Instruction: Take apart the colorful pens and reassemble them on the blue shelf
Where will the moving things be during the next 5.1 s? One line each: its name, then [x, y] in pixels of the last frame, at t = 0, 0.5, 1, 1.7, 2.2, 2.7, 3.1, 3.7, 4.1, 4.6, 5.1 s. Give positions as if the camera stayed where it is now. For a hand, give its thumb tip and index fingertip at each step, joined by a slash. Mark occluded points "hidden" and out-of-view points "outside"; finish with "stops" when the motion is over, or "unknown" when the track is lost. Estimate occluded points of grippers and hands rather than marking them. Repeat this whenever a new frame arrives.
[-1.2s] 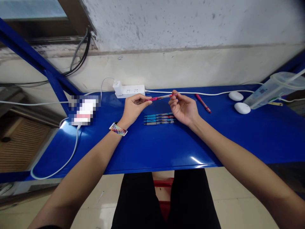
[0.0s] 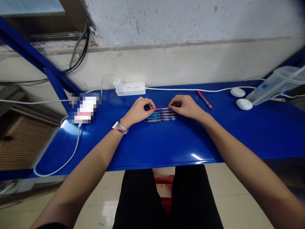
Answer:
gray-grip pen: [162, 120] [162, 120] [162, 120] [162, 120] [159, 123] [162, 104] [162, 97] stops
left hand: [153, 110]/[155, 111] [154, 106]/[156, 108] [154, 99]/[158, 104] [150, 99]/[154, 103] [148, 99]/[152, 102] [159, 100]/[160, 106] [153, 98]/[155, 98] [152, 96]/[151, 102] [155, 99]/[156, 100] [153, 99]/[156, 103] [151, 94]/[151, 105]
right hand: [171, 107]/[168, 109] [171, 105]/[167, 105] [168, 101]/[164, 102] [162, 113]/[163, 118] [159, 127]/[161, 123] [164, 107]/[166, 107] [172, 94]/[172, 96] [169, 99]/[169, 97] [171, 97]/[171, 97] [169, 98]/[170, 97] [171, 95]/[172, 94]

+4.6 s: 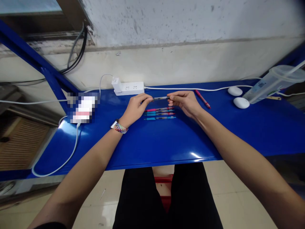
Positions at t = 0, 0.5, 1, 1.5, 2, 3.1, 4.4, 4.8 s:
gray-grip pen: [160, 98] [159, 96] [160, 95] [160, 95] [160, 93] [161, 91] [160, 96] [160, 96]
left hand: [152, 98]/[154, 102] [149, 93]/[149, 104] [152, 96]/[150, 101] [151, 95]/[148, 97] [146, 91]/[145, 100] [145, 96]/[145, 92] [150, 96]/[149, 105] [153, 100]/[152, 90]
right hand: [168, 97]/[168, 96] [170, 94]/[170, 93] [171, 94]/[171, 93] [170, 95]/[170, 93] [175, 91]/[174, 91] [181, 90]/[180, 87] [172, 95]/[171, 93] [172, 95]/[171, 94]

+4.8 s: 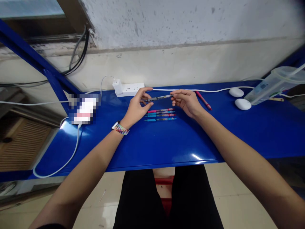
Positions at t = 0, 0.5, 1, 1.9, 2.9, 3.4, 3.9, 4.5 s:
left hand: [154, 101]/[153, 92] [155, 101]/[149, 85] [153, 100]/[155, 98] [154, 103]/[156, 102] [155, 101]/[156, 97] stops
right hand: [172, 96]/[171, 95] [171, 97]/[171, 95] [172, 97]/[171, 96] [172, 96]/[171, 95] [177, 91]/[169, 91] [176, 91]/[168, 91] [175, 90]/[168, 91] [175, 88]/[167, 87]

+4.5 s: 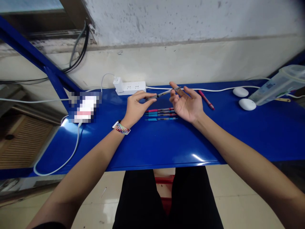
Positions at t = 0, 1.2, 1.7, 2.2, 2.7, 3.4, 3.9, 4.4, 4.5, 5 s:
gray-grip pen: [163, 94] [163, 94] [163, 94] [165, 94] [162, 97] [162, 103] [161, 107] stops
left hand: [157, 100]/[157, 95] [156, 100]/[157, 95] [155, 99]/[156, 94] [156, 100]/[157, 95] [153, 99]/[155, 96] [153, 102]/[155, 102] [152, 104]/[154, 105] stops
right hand: [177, 87]/[169, 86] [175, 92]/[171, 87] [177, 88]/[171, 86] [173, 92]/[165, 87] [169, 99]/[167, 99] [173, 105]/[168, 105] [172, 106]/[168, 106] [173, 106]/[168, 107] [174, 106]/[169, 107] [172, 102]/[168, 104]

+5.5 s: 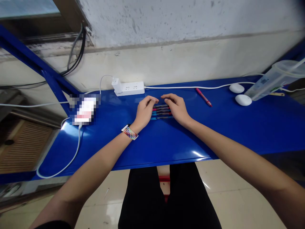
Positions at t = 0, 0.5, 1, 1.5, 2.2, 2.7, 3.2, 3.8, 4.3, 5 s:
left hand: [154, 99]/[158, 103] [151, 99]/[155, 102] [151, 102]/[155, 105] [153, 102]/[157, 107] [144, 101]/[147, 104] [140, 103]/[145, 103] stops
right hand: [166, 100]/[161, 99] [165, 101]/[161, 103] [166, 103]/[162, 107] [165, 106]/[161, 110] [182, 98]/[177, 98] stops

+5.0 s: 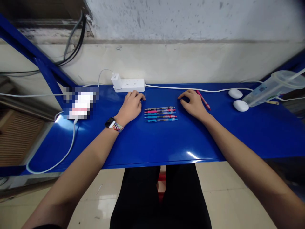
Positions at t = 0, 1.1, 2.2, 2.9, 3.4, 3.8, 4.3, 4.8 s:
blue-grip pen: [161, 120] [161, 120] [161, 120] [161, 120] [161, 118] [164, 104] [163, 100] [161, 98]
left hand: [139, 102]/[146, 100] [139, 102]/[146, 101] [138, 102]/[145, 101] [139, 98]/[145, 92] [152, 105]/[154, 103] [157, 105]/[156, 103] [154, 101]/[154, 101] [151, 98]/[151, 98]
right hand: [182, 101]/[178, 100] [183, 102]/[178, 101] [181, 103]/[176, 101] [165, 121]/[164, 122] [165, 119]/[166, 120] [168, 105]/[168, 104] [172, 100]/[170, 99] [173, 99]/[172, 97]

